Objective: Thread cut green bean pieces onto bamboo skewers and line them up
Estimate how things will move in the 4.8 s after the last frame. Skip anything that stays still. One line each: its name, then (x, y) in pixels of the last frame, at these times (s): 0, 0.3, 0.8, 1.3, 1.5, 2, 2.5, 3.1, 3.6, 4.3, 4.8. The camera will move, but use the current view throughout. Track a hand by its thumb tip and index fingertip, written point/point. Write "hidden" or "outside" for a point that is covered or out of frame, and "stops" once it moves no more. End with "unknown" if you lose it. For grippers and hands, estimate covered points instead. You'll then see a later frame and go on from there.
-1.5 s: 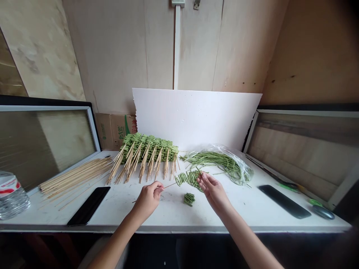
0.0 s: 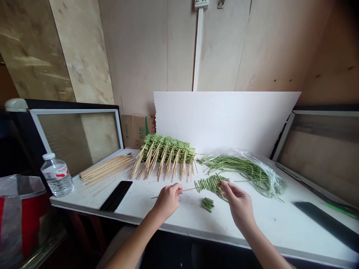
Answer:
bamboo skewer with green bean pieces: (197, 187) (197, 187) (199, 187) (196, 185) (191, 185) (187, 184) (189, 186) (193, 187) stops
cut green bean piece: hidden hidden hidden hidden hidden (210, 201) (211, 189) (214, 186) stops
left hand: (178, 191)/(183, 193) (177, 191)/(183, 193) (180, 191)/(184, 194) (178, 188)/(181, 192) (174, 186)/(178, 190) (171, 185)/(174, 188) (172, 186)/(175, 190) (176, 188)/(178, 192) (175, 189)/(178, 192) stops
right hand: (223, 183)/(220, 183) (221, 183)/(219, 182) (220, 185)/(218, 184) (228, 180)/(220, 180) (222, 183)/(217, 183) (210, 199)/(208, 200) (215, 189)/(213, 190) (220, 184)/(216, 183) stops

